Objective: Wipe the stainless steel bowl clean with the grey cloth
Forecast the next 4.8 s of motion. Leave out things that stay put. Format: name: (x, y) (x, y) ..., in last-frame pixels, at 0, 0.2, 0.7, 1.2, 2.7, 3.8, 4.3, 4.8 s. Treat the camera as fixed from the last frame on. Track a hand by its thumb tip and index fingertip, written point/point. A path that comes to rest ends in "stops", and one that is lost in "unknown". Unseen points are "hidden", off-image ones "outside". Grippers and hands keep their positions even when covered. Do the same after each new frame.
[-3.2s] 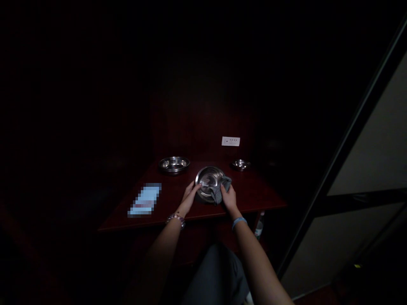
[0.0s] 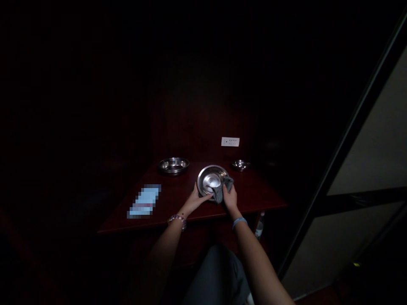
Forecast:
left hand: (212, 194)/(204, 180) (212, 195)/(204, 181) (209, 193)/(206, 183) (204, 186)/(202, 177) (208, 192)/(203, 180) (207, 191)/(202, 180) (201, 189)/(204, 184) (202, 186)/(203, 181)

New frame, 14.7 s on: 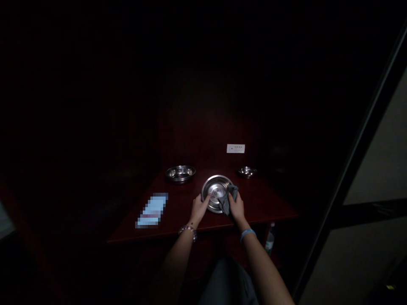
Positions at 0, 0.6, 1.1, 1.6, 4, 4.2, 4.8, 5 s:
left hand: (211, 195)/(211, 194) (218, 200)/(210, 189) (211, 198)/(209, 187) (210, 192)/(207, 184) (212, 196)/(208, 186) (208, 195)/(209, 190) (215, 195)/(209, 186) (218, 201)/(210, 189)

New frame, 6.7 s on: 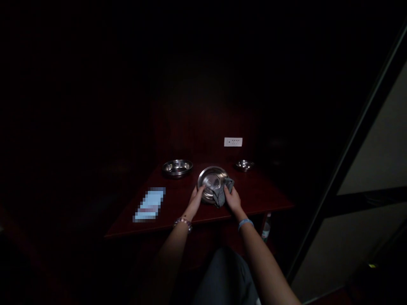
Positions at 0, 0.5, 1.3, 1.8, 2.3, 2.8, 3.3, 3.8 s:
left hand: (205, 185)/(205, 181) (216, 194)/(205, 182) (203, 184)/(204, 179) unknown

